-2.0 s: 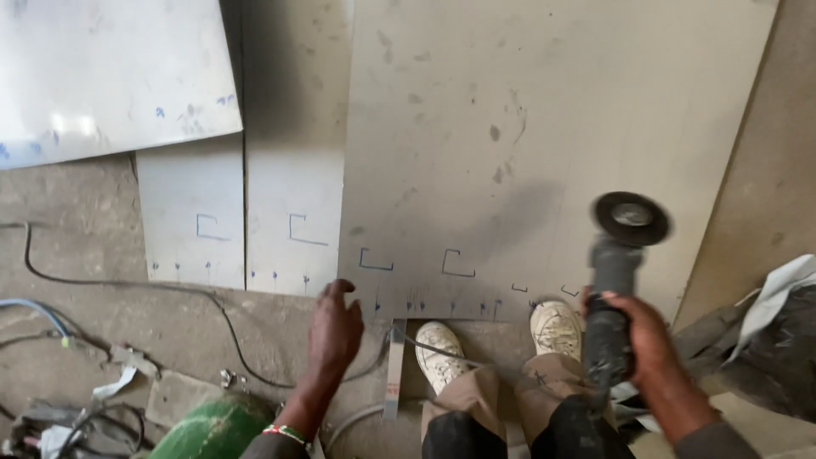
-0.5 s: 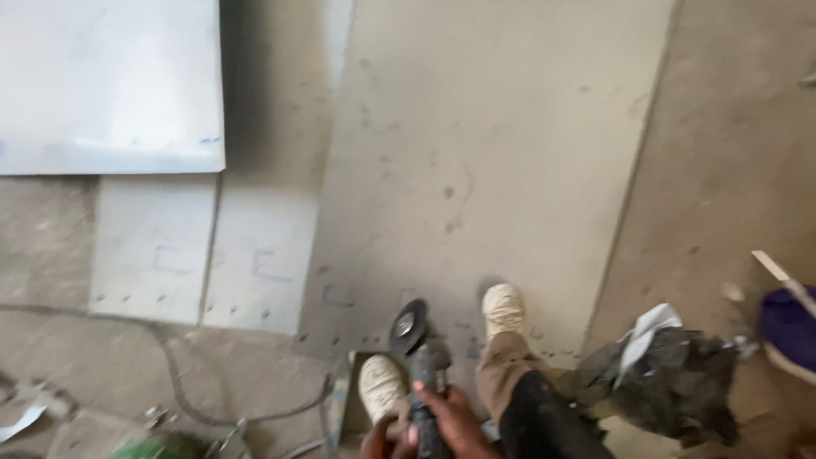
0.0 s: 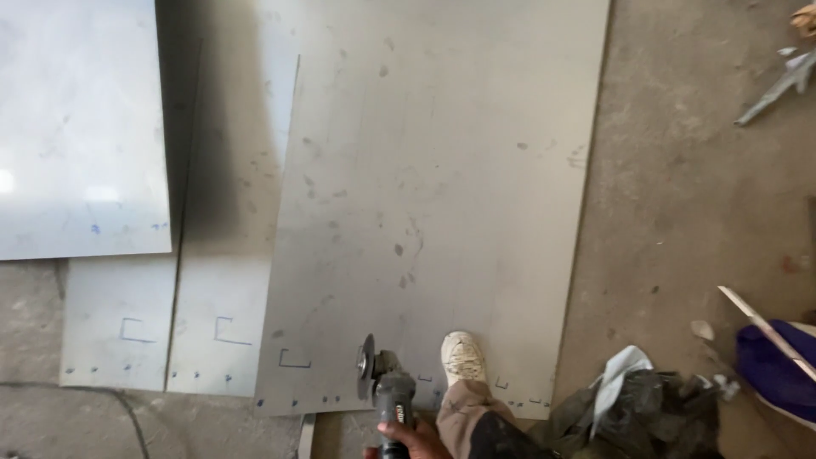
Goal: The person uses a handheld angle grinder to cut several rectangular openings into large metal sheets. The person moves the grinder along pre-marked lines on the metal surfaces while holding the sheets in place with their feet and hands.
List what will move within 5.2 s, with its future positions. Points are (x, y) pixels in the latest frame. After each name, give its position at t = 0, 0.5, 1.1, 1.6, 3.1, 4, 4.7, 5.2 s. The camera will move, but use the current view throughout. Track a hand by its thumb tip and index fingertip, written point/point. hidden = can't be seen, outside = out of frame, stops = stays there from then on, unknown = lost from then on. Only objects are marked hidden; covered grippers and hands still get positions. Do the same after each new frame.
grey angle grinder: (393, 402) outside (366, 454) (369, 457) outside (371, 450) stops
right hand: (381, 420)/(379, 425) (365, 456)/outside (359, 441)/(372, 436) (362, 443)/(370, 439) (363, 448)/(375, 441) (365, 440)/(373, 433) (366, 442)/(373, 435) (363, 446)/(369, 440)

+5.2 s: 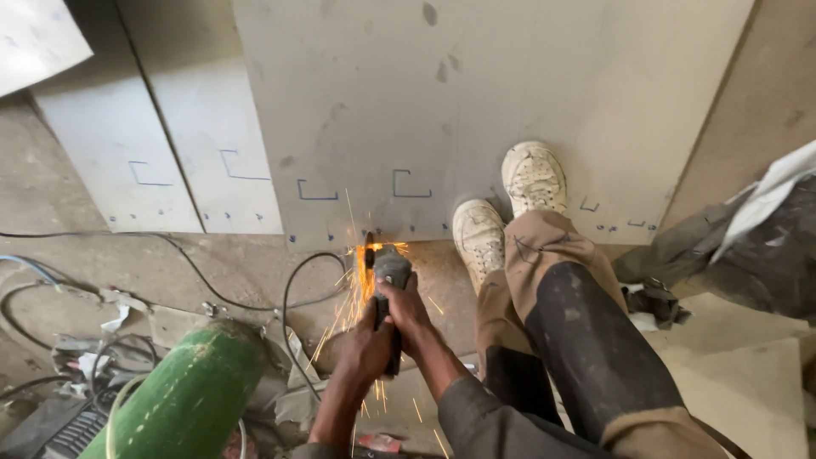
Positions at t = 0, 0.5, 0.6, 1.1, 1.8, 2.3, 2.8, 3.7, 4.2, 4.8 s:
grey angle grinder: (390, 287) (387, 294) (382, 284) (386, 280) (388, 276) (389, 278) (391, 265) (391, 262) (389, 259) (388, 253)
left hand: (397, 332)/(383, 309) (382, 325)/(388, 304) (379, 319)/(383, 297) (381, 316)/(377, 289) (381, 309)/(385, 284) (383, 316)/(382, 296) (390, 335)/(382, 323) (389, 320)/(380, 312) (400, 330)/(370, 277) (397, 327)/(370, 274)
right hand: (379, 281)/(393, 274) (375, 285)/(400, 272) (373, 280)/(392, 272) (375, 277)/(381, 274) (377, 268)/(397, 254) (378, 267)/(398, 251) (381, 265)/(414, 243) (379, 262)/(410, 247) (363, 257)/(407, 243) (368, 251)/(411, 238)

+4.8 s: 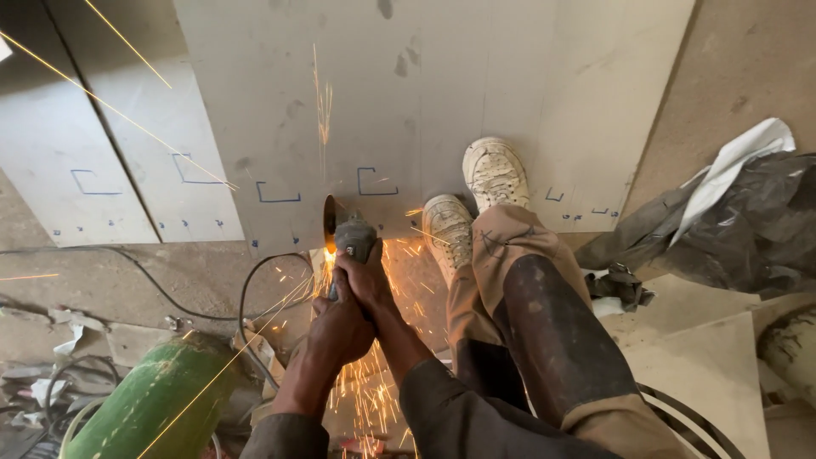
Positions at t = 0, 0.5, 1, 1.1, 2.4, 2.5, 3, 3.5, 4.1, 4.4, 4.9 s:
grey angle grinder: (352, 254) (353, 244) (356, 230) (355, 226) (356, 221) (357, 223) (357, 227) (356, 220) (350, 213) (350, 212) (349, 202)
left hand: (364, 330)/(335, 276) (364, 323)/(337, 272) (372, 317)/(337, 258) (375, 317)/(339, 258) (363, 306)/(331, 250) (363, 303)/(332, 247) (367, 302)/(335, 244) (364, 298)/(331, 239) (361, 296)/(330, 239) (360, 291)/(327, 236) (358, 289)/(328, 230)
right hand: (329, 254)/(376, 238) (334, 245)/(379, 232) (328, 229)/(379, 213) (326, 225)/(376, 207) (334, 222)/(382, 206) (336, 223)/(382, 207) (341, 225)/(385, 209) (334, 219)/(379, 203) (325, 212)/(375, 196) (327, 211)/(376, 197) (328, 204)/(377, 189)

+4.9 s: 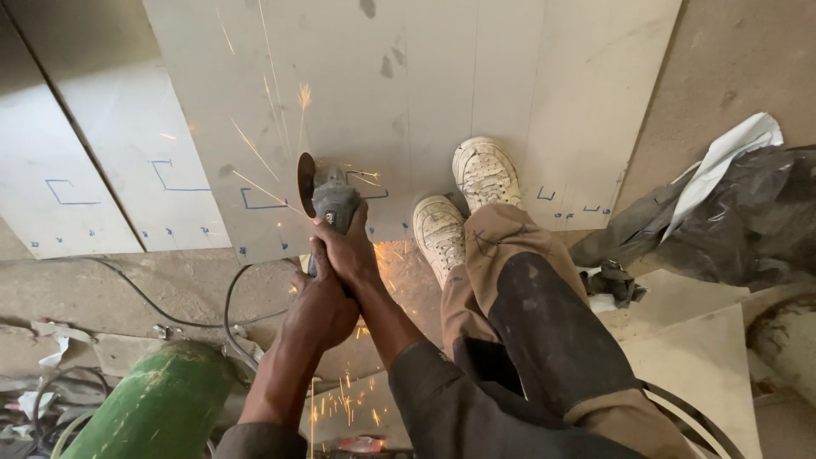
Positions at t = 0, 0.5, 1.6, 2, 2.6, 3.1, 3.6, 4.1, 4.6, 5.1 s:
grey angle grinder: (333, 214) (334, 205) (332, 190) (334, 203) (328, 196) (325, 187) (312, 174) (326, 179) (325, 175) (323, 157)
left hand: (344, 303)/(312, 243) (347, 296)/(311, 237) (341, 286)/(306, 224) (340, 290)/(309, 234) (338, 278)/(303, 217) (341, 276)/(305, 217) (333, 266)/(295, 203) (337, 258)/(301, 200) (335, 260)/(299, 203) (334, 255)/(297, 195)
right hand: (310, 219)/(361, 199) (308, 208)/(360, 188) (301, 197)/(357, 177) (310, 206)/(362, 187) (300, 198)/(356, 178) (290, 195)/(351, 174) (283, 196)/(351, 175) (289, 179)/(350, 164) (293, 179)/(354, 164) (287, 162)/(351, 147)

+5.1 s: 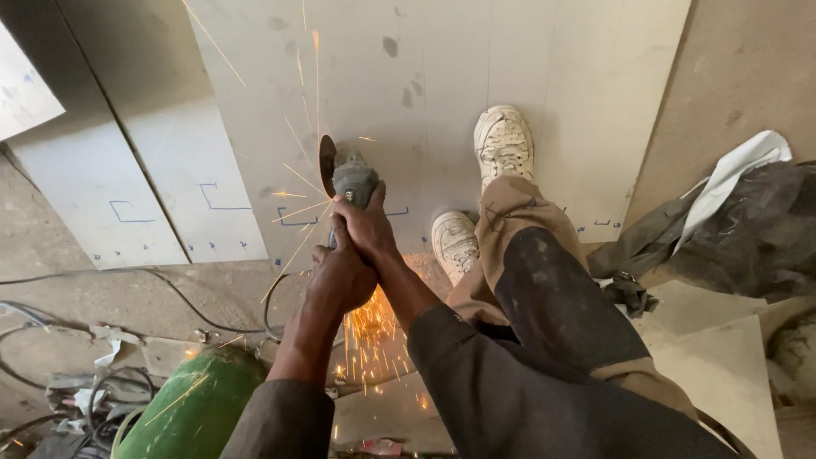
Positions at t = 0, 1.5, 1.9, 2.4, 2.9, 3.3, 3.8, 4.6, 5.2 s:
grey angle grinder: (353, 190) (351, 172) (348, 174) (347, 161) (350, 164) (350, 160) (346, 145) (347, 139) (343, 120)
left hand: (363, 274)/(330, 221) (358, 255)/(324, 198) (359, 262)/(328, 211) (357, 253)/(324, 198) (356, 249)/(326, 196) (359, 249)/(327, 193) (354, 244)/(323, 185) (363, 231)/(329, 174) (355, 220)/(318, 160)
right hand: (326, 198)/(376, 180) (327, 178)/(378, 160) (326, 181)/(375, 165) (319, 169)/(372, 151) (329, 171)/(378, 155) (323, 164)/(375, 148) (319, 152)/(372, 136) (318, 142)/(374, 130) (315, 121)/(371, 107)

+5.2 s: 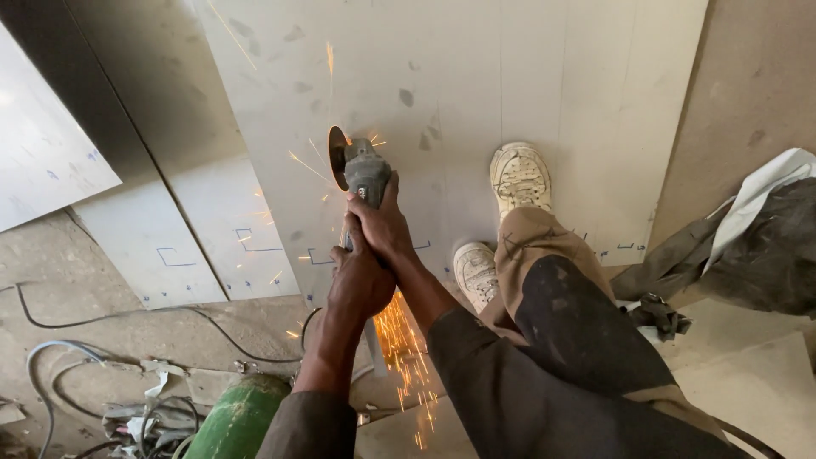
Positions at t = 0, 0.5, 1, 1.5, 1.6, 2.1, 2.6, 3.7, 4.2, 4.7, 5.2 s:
grey angle grinder: (366, 182) (362, 171) (355, 165) (353, 160) (352, 157) (354, 145) (354, 141) (350, 123) (343, 99) (344, 104) (337, 81)
left hand: (379, 271)/(343, 216) (370, 248)/(335, 193) (369, 238)/(332, 185) (377, 249)/(337, 196) (378, 247)/(336, 193) (373, 236)/(334, 185) (373, 233)/(335, 180) (367, 208)/(330, 160) (360, 199)/(318, 141) (360, 201)/(322, 145) (356, 189)/(316, 131)
right hand: (341, 192)/(391, 167) (334, 178)/(386, 161) (323, 174)/(378, 154) (318, 160)/(374, 138) (316, 158)/(373, 135) (325, 157)/(379, 134) (323, 148)/(378, 129) (305, 111)/(369, 106) (297, 92)/(366, 83) (307, 100)/(371, 92) (299, 84)/(365, 72)

